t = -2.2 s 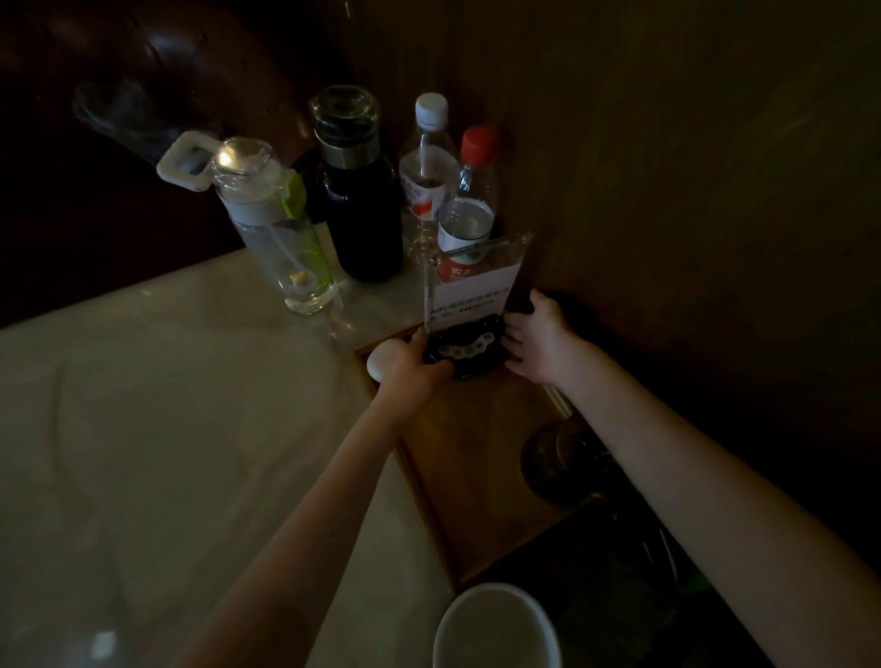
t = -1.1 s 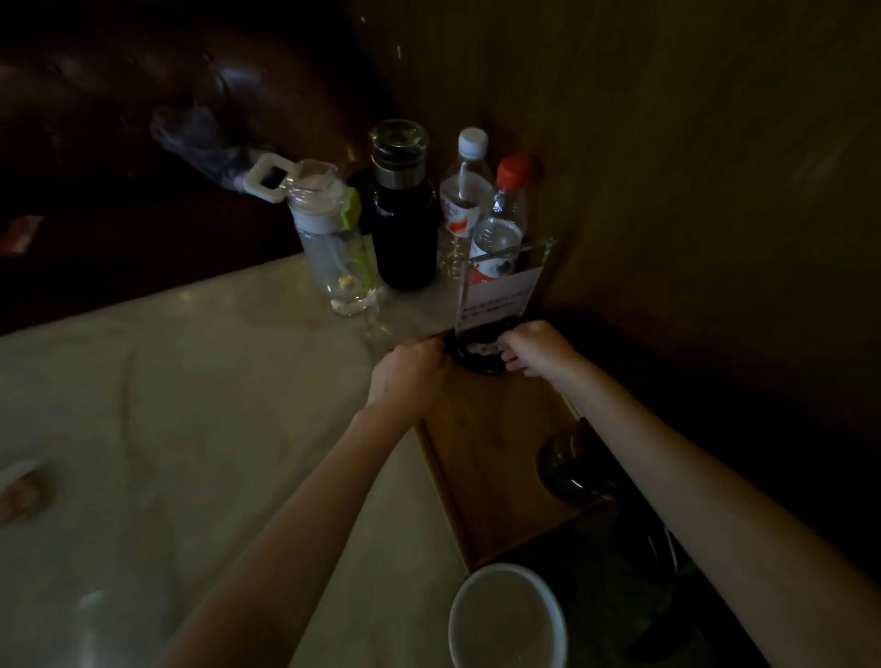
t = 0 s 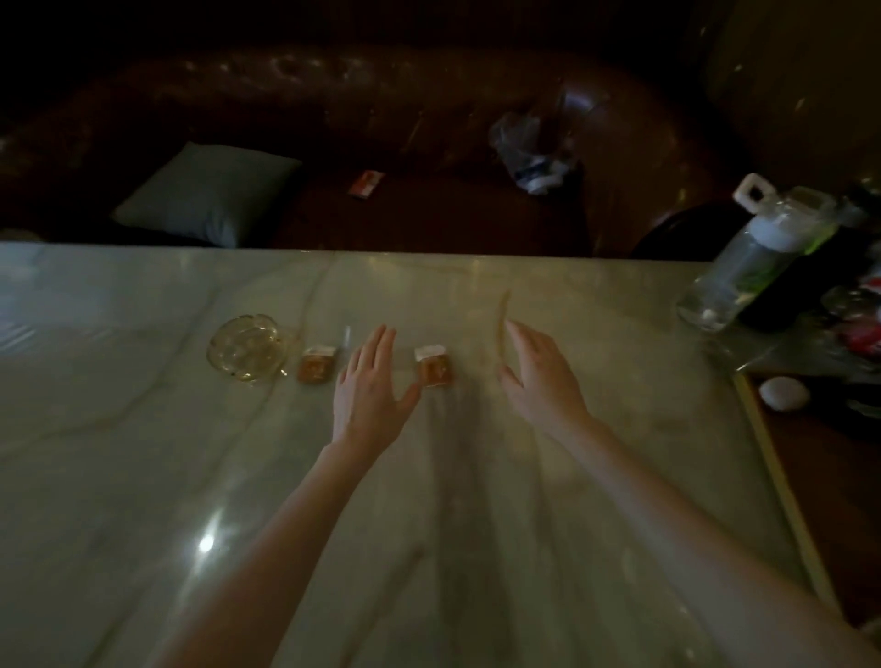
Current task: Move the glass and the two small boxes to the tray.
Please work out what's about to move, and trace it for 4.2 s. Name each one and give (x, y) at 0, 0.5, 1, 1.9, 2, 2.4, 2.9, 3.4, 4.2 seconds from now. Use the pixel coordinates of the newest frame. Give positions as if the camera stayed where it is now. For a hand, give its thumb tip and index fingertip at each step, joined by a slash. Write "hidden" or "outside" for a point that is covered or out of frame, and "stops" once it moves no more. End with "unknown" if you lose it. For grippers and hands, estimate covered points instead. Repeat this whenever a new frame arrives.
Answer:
small clear square glass: (358, 344) (358, 344) (365, 352) (401, 361) (420, 362) (568, 384) (766, 418) (821, 426) (809, 433)
small orange box with white top: (434, 365) (434, 365) (429, 366) (460, 375) (482, 374) (639, 387) (834, 435) (853, 451) (841, 455)
left hand: (420, 375)/(387, 324) (373, 378)/(338, 340) (388, 372)/(351, 349) (419, 381)/(390, 366) (439, 383)/(408, 368) (589, 413)/(549, 382) (793, 452)/(735, 402) (836, 454)/(786, 426) (825, 454)/(772, 426)
right hand: (498, 361)/(509, 315) (426, 375)/(454, 347) (423, 377)/(446, 362) (466, 378)/(474, 371) (487, 377)/(495, 370) (653, 392)/(659, 384) (865, 442)/(857, 429) (879, 454)/(873, 451) (873, 459)/(869, 452)

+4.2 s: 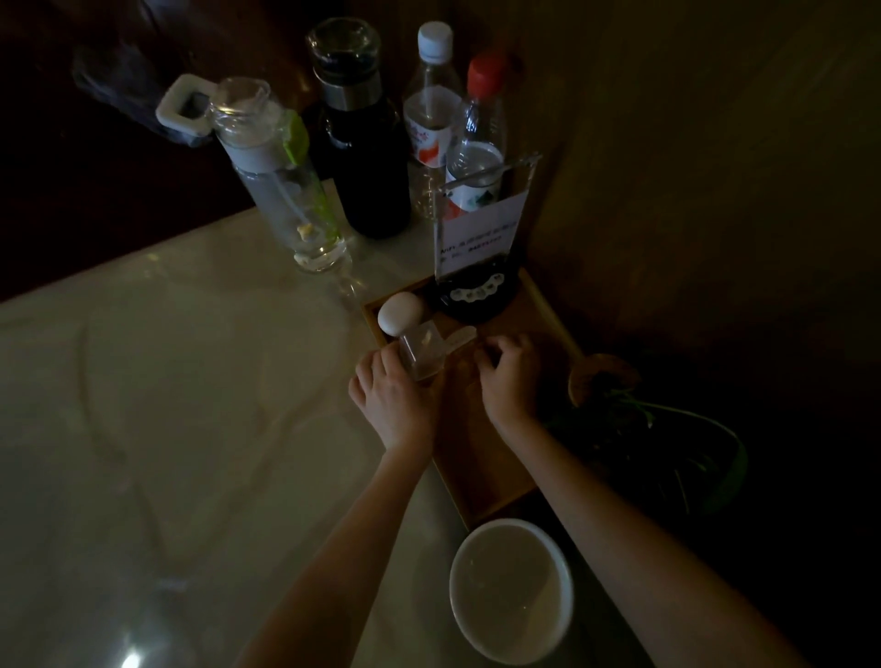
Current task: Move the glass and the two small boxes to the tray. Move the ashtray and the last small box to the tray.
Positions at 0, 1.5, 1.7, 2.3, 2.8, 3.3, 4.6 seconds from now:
small orange box with white top: (465, 351) (519, 316) (518, 312) (518, 311) (521, 318) stops
left hand: (444, 362)/(399, 355) (427, 375)/(404, 342) (425, 375)/(402, 345) (422, 376)/(394, 343) (341, 372)/(321, 344) outside outside
right hand: (481, 346)/(487, 335) (462, 345)/(521, 313) (469, 342)/(522, 309) (475, 337)/(512, 307) (423, 307)/(420, 325) outside outside

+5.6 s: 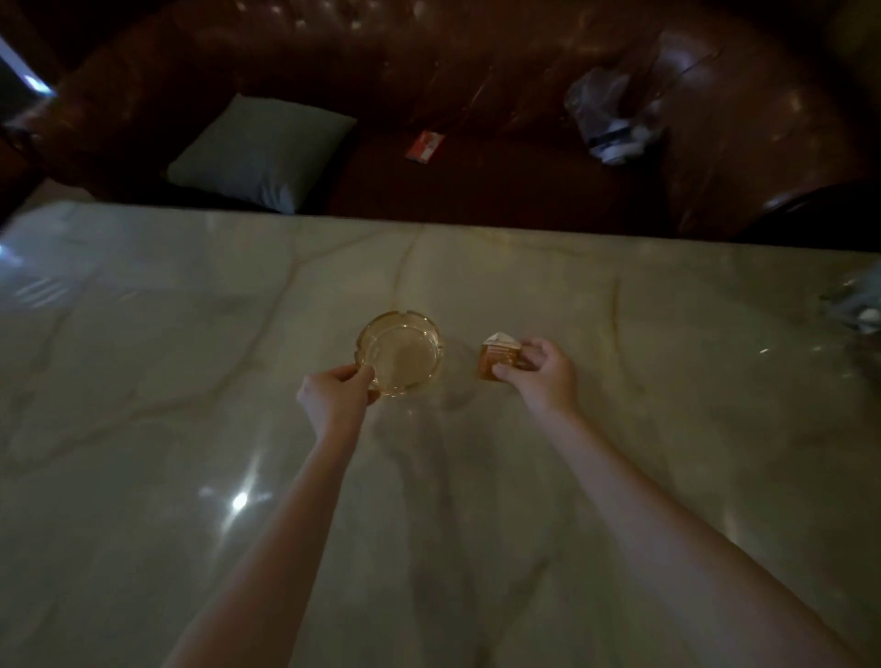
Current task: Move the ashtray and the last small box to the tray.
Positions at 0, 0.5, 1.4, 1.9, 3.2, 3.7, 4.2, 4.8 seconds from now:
small orange box with white top: (498, 358) (824, 433) outside outside outside outside stops
round amber glass ashtray: (399, 353) (741, 446) outside outside outside outside outside outside
left hand: (369, 370)/(374, 373) (631, 418)/(662, 428) outside outside (875, 509)/(865, 493) (880, 511)/(875, 501) outside outside
right hand: (492, 371)/(517, 346) (823, 430)/(815, 415) outside outside outside outside outside outside

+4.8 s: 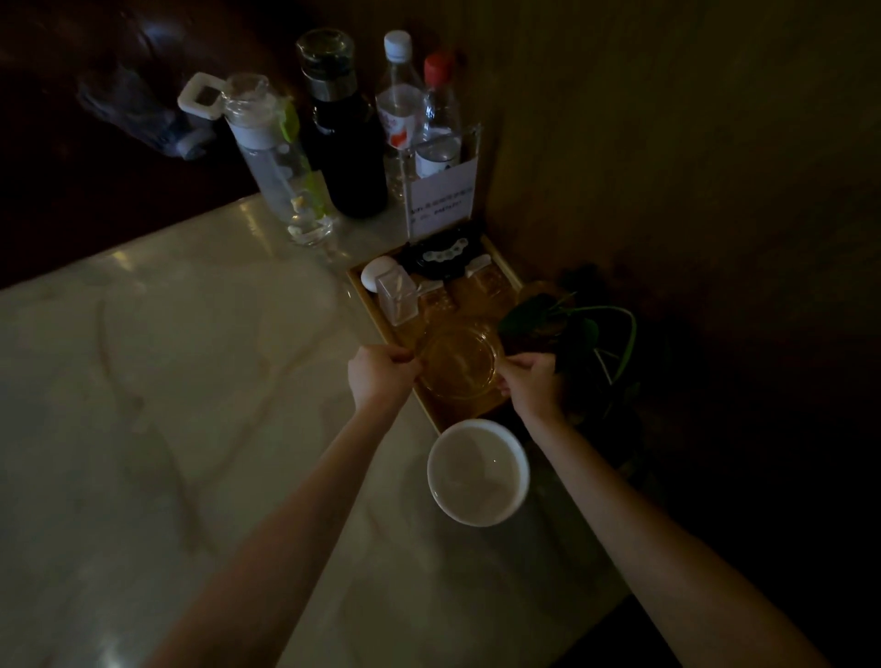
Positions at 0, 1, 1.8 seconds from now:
round amber glass ashtray: (460, 358) (462, 366) (438, 381)
left hand: (415, 362)/(417, 363) (414, 376)/(420, 385) (379, 377)/(378, 374)
right hand: (496, 361)/(492, 364) (499, 369)/(504, 365) (423, 357)/(420, 340)

